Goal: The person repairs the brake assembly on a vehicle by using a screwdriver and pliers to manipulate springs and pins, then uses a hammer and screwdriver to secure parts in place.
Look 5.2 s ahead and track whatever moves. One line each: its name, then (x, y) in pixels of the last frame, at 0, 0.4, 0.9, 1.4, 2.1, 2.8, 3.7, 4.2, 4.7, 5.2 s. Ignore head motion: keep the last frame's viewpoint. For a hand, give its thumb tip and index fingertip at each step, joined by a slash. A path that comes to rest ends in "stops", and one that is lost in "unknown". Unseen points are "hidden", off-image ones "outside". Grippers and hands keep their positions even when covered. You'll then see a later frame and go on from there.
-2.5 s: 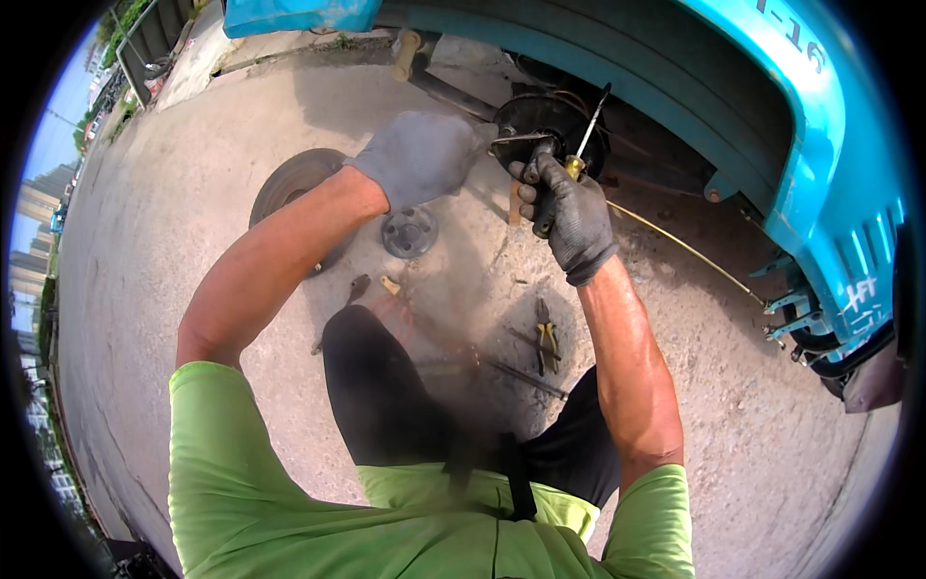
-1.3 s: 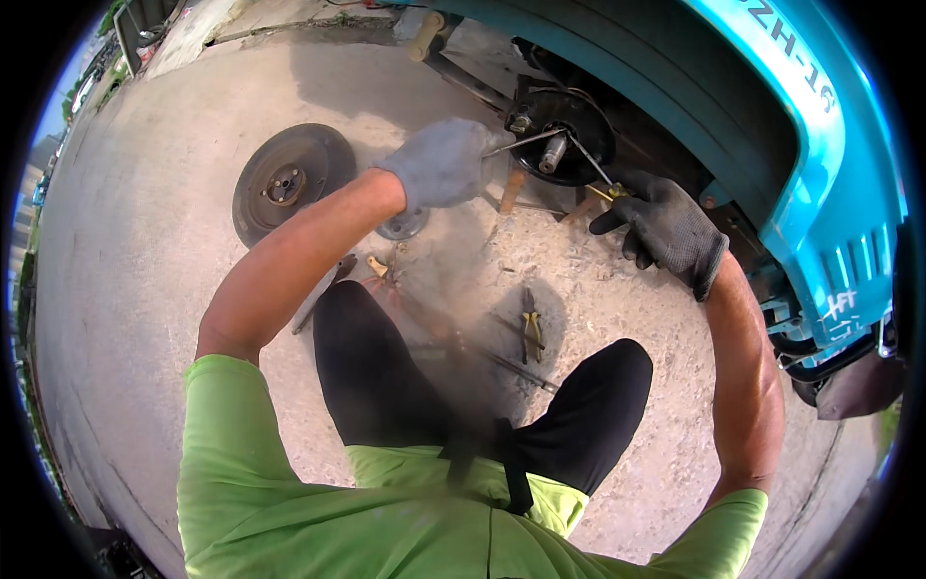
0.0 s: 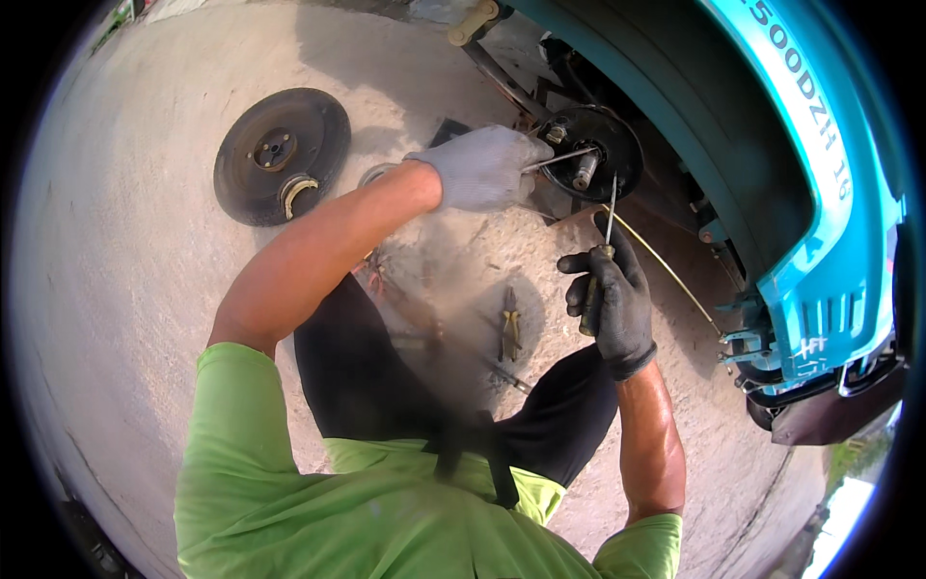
yellow-handled screwdriver: (606, 253) (562, 295) (552, 284) (556, 260) (560, 219) (519, 193) (507, 153) (509, 142) (520, 143) (511, 139)
red-brown-handled screwdriver: (527, 168) (536, 168) (550, 193) (596, 229) (576, 222) (587, 211) (588, 215) (587, 212) (619, 221) (617, 231)
left hand: (535, 182)/(549, 166) (542, 174)/(543, 164) (573, 202)/(566, 178) (634, 239)/(586, 164) (544, 224)/(557, 212) (512, 250)/(518, 244) (479, 171)/(488, 147) (488, 158)/(497, 135) (490, 145)/(507, 132) (484, 138)/(490, 135)
right hand: (599, 251)/(598, 220) (565, 296)/(548, 274) (553, 279)/(541, 265) (597, 209)/(577, 196) (566, 212)/(547, 197) (599, 210)/(577, 207) (602, 214)/(575, 205) (605, 218)/(575, 209) (625, 226)/(601, 211) (621, 239)/(597, 223)

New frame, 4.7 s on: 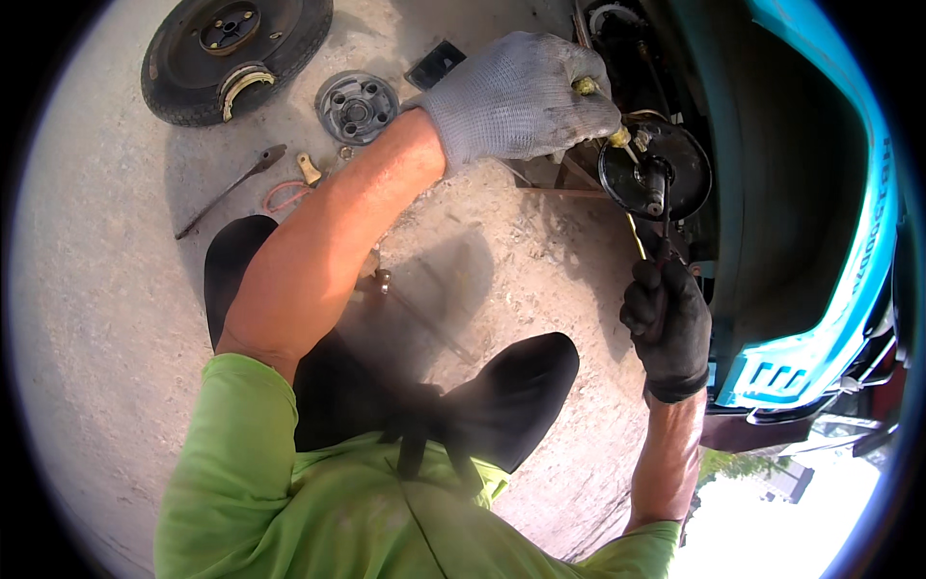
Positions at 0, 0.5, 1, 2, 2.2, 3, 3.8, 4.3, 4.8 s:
yellow-handled screwdriver: (618, 136) (618, 130) (614, 128) (618, 119) (629, 121) (654, 119) (658, 101) (632, 109) (628, 111)
red-brown-handled screwdriver: (664, 252) (649, 254) (650, 257) (667, 206) (665, 207) (662, 212) (663, 212) (660, 211) (674, 258)
left hand: (580, 118)/(606, 115) (586, 111)/(589, 109) (615, 85)/(605, 87) (609, 94)/(599, 78) (594, 100)/(612, 85) (639, 107)/(635, 80) (664, 82)/(654, 67) (622, 84)/(612, 73) (611, 84)/(602, 75)
right hand: (670, 260)/(647, 231) (654, 265)/(628, 235) (652, 264)/(625, 242) (649, 180)/(628, 203) (652, 181)/(627, 208) (650, 187)/(621, 213) (657, 189)/(624, 218) (656, 179)/(622, 210) (679, 281)/(663, 254)

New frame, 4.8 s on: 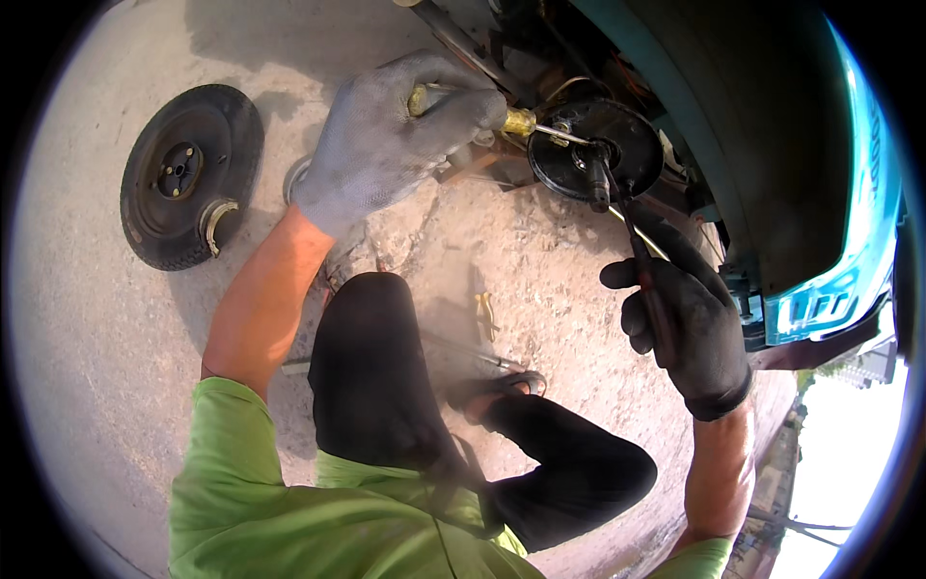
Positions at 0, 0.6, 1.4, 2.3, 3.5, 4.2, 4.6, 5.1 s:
red-brown-handled screwdriver: (639, 252) (657, 251) (646, 249) (595, 239) (533, 237) (516, 248) (507, 246) (497, 242)
left hand: (481, 107)/(478, 95) (489, 118)/(490, 100) (487, 108)/(480, 97) (484, 107)/(474, 90) (482, 100)/(463, 94) (589, 181)/(552, 155) (584, 175)/(543, 151) (585, 182)/(539, 158)
right hand: (651, 277)/(627, 251) (666, 247)/(638, 214) (650, 259)/(626, 249) (586, 232)/(544, 214) (537, 217)/(495, 217) (548, 172)/(550, 194) (542, 142)/(526, 149) (540, 151)/(522, 172)

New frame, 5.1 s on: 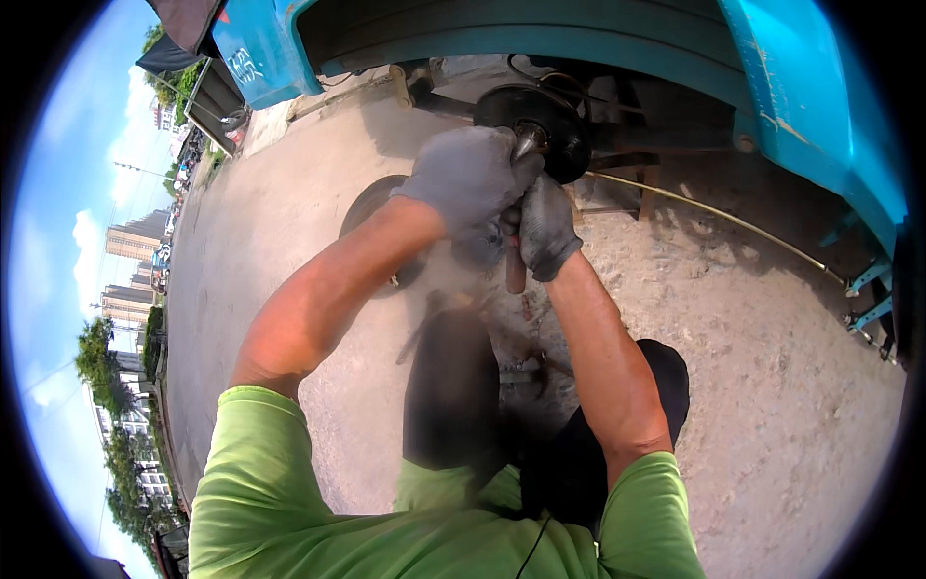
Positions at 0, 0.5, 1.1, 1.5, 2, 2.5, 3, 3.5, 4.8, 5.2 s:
yellow-handled screwdriver: hidden hidden hidden hidden (480, 268) (404, 114) (434, 104) (426, 123) (450, 175) (454, 177)
red-brown-handled screwdriver: (514, 243) (515, 250) (487, 245) (493, 245) (529, 243) (525, 244) (526, 242) (525, 242) (514, 238) (518, 239)
left hand: (541, 164)/(502, 164) (535, 162)/(496, 175) (536, 162)/(513, 166) (535, 168)/(510, 165) (471, 215)/(479, 226) (280, 65)/(342, 87) (301, 40)/(377, 76) (293, 122)/(358, 135) (424, 193)/(424, 172) (422, 192)/(432, 178)
right hand: (529, 159)/(509, 181) (521, 158)/(510, 176) (522, 161)/(500, 181) (520, 163)/(501, 183) (526, 164)/(510, 182) (525, 166)/(511, 186) (525, 168)/(510, 186) (533, 169)/(512, 188) (543, 134)/(499, 174) (542, 135)/(500, 175)

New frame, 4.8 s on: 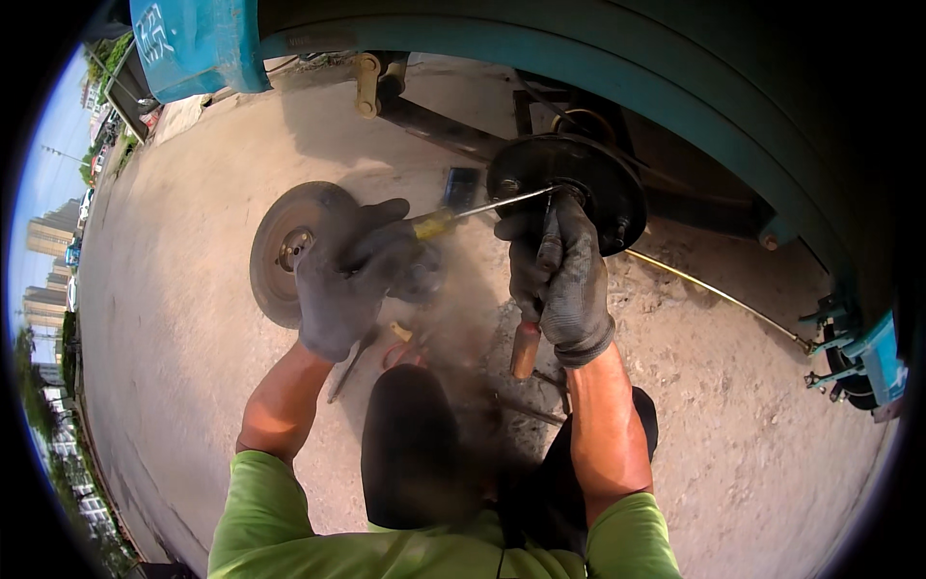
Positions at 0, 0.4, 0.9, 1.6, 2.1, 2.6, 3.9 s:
yellow-handled screwdriver: (433, 224) (438, 227) (428, 183) (438, 150) (525, 122) hidden (638, 250)
left hand: (397, 248)/(395, 215) (396, 248)/(404, 224) (389, 189)/(402, 169) (391, 153)/(403, 126) (516, 100)/(501, 58) (679, 249)/(699, 198) (603, 209)/(624, 170)
right hand: (577, 197)/(508, 236) (574, 195)/(508, 237) (571, 197)/(503, 239) (560, 195)/(505, 236) (544, 188)/(502, 234) (532, 203)/(500, 236) (516, 216)/(486, 229)

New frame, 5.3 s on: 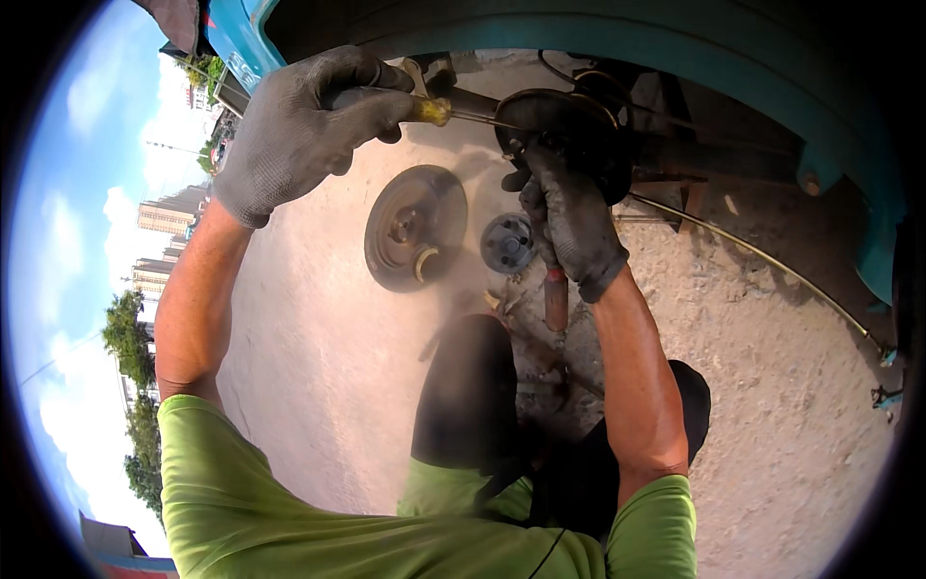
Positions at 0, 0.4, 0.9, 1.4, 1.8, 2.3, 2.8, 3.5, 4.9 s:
yellow-handled screwdriver: (430, 110) (442, 145) (456, 179) (480, 199) (484, 199) (493, 203) (481, 193) (475, 188) (464, 175)
left hand: (401, 94)/(395, 87) (400, 134)/(415, 137) (420, 180)/(440, 174) (441, 204)/(464, 210) (443, 205)/(468, 214) (474, 220)/(483, 196) (454, 224)/(478, 205) (450, 219)/(469, 194) (452, 192)/(464, 184)
right hand: (530, 149)/(517, 185) (541, 146)/(522, 188) (544, 149)/(523, 193) (548, 150)/(524, 196) (549, 148)/(524, 193) (550, 150)/(541, 199) (549, 152)/(527, 196) (543, 150)/(526, 191) (538, 148)/(532, 196)

